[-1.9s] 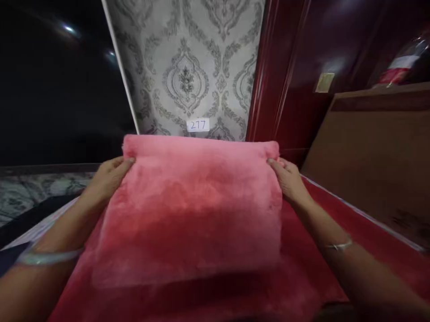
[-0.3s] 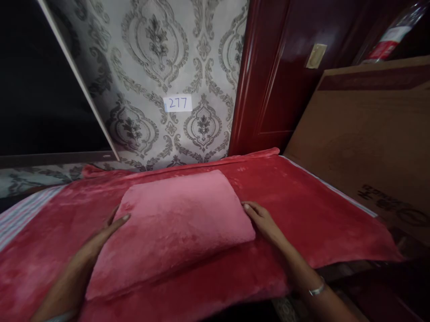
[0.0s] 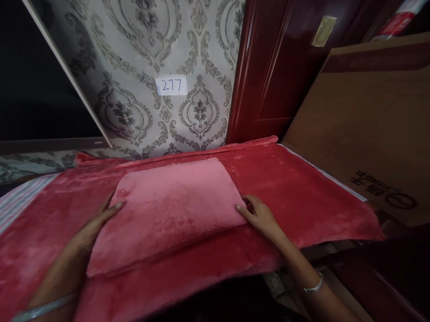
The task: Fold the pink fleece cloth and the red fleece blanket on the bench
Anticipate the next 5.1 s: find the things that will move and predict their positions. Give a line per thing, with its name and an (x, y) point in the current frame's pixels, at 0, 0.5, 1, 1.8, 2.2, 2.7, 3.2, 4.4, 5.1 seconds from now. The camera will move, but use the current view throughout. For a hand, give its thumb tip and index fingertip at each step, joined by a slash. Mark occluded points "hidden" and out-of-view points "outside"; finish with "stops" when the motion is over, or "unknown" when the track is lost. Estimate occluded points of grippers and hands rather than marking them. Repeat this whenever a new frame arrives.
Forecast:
left hand: (125, 199)/(119, 192) (121, 230)/(104, 216) (117, 234)/(107, 218) (103, 250)/(89, 230) (192, 251)/(198, 220) (192, 244)/(204, 224) (176, 247)/(184, 226) (137, 260)/(142, 236) (141, 263)/(146, 240)
right hand: (237, 205)/(237, 200) (237, 208)/(239, 203) (241, 209)/(242, 203) (246, 219)/(243, 204) (193, 213)/(180, 197) (211, 181)/(211, 170) (180, 204)/(168, 190) (138, 222)/(123, 213) (147, 190)/(146, 181)

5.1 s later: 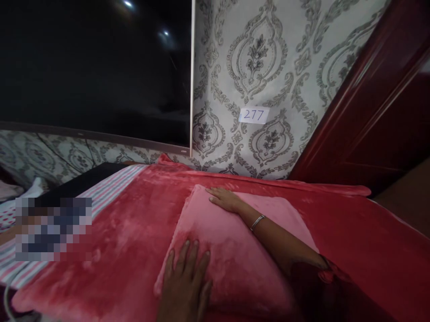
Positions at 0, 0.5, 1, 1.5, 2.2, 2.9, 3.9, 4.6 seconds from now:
left hand: (199, 276)/(208, 253) (199, 277)/(211, 259) (199, 276)/(211, 258) (199, 274)/(212, 257) (217, 245)/(215, 220) (237, 307)/(249, 276) (238, 228)/(243, 209) (241, 212)/(244, 200)
right hand: (209, 199)/(207, 190) (185, 222)/(179, 208) (194, 195)/(193, 185) (245, 210)/(241, 198) (267, 266)/(264, 235) (266, 312)/(250, 265) (257, 239)/(257, 215) (258, 258)/(252, 230)

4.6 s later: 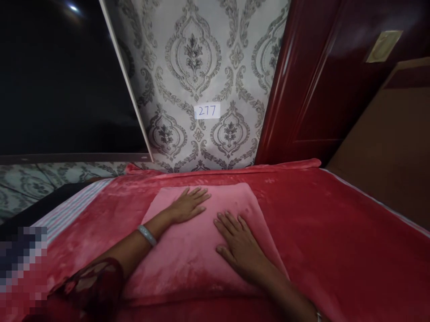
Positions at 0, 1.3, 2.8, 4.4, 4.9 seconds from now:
pink fleece cloth: (205, 233) (205, 233) (205, 233) (214, 237) (215, 239)
left hand: (204, 208)/(209, 196) (246, 201)/(249, 192) (214, 248)/(218, 222) (136, 265)/(138, 232) (134, 265)/(140, 233)
right hand: (217, 248)/(214, 222) (230, 261)/(226, 229) (232, 257)/(227, 232) unknown

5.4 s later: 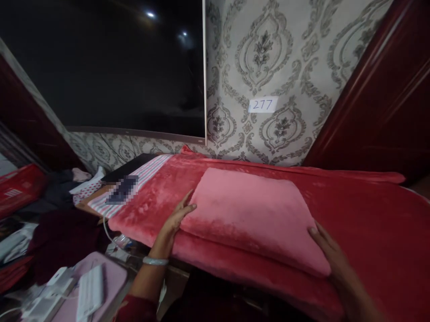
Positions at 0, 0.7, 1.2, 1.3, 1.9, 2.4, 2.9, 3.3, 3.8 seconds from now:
pink fleece cloth: (251, 212) (250, 208) (249, 207) (249, 206) (246, 203) stops
left hand: (197, 204)/(195, 189) (197, 204)/(195, 190) (198, 205)/(194, 189) (199, 206)/(195, 189) (222, 208)/(219, 191) (236, 223)/(232, 200) (232, 217)/(229, 197) (218, 207)/(213, 191) (217, 207)/(213, 192)
right hand: (308, 224)/(305, 216) (307, 224)/(309, 219) (308, 227)/(308, 215) (305, 228)/(306, 213) (287, 224)/(282, 205) (256, 233)/(252, 211) (266, 226)/(264, 205) (275, 223)/(278, 205) (276, 224)/(278, 206)

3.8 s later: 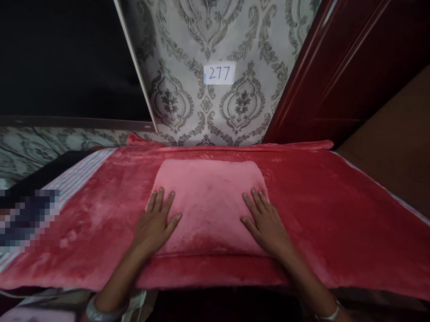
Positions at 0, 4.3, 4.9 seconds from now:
left hand: (178, 213)/(172, 194) (152, 198)/(147, 186) (198, 217)/(194, 195)
right hand: (242, 215)/(243, 195) (263, 199)/(265, 188) (214, 218)/(206, 200)

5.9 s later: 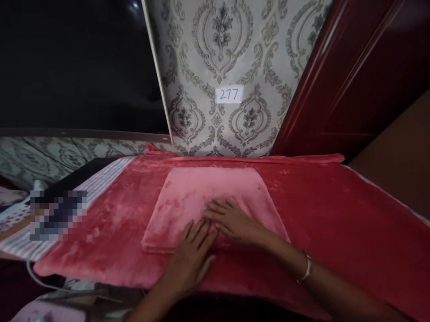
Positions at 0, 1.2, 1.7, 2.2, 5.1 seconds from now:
left hand: (209, 251)/(218, 229) (189, 251)/(197, 231) (198, 250)/(199, 237) (191, 252)/(188, 234) unknown
right hand: (216, 224)/(202, 213) (185, 215)/(171, 206) (189, 183)/(187, 174) (176, 205)/(167, 193) (267, 203)/(265, 193)

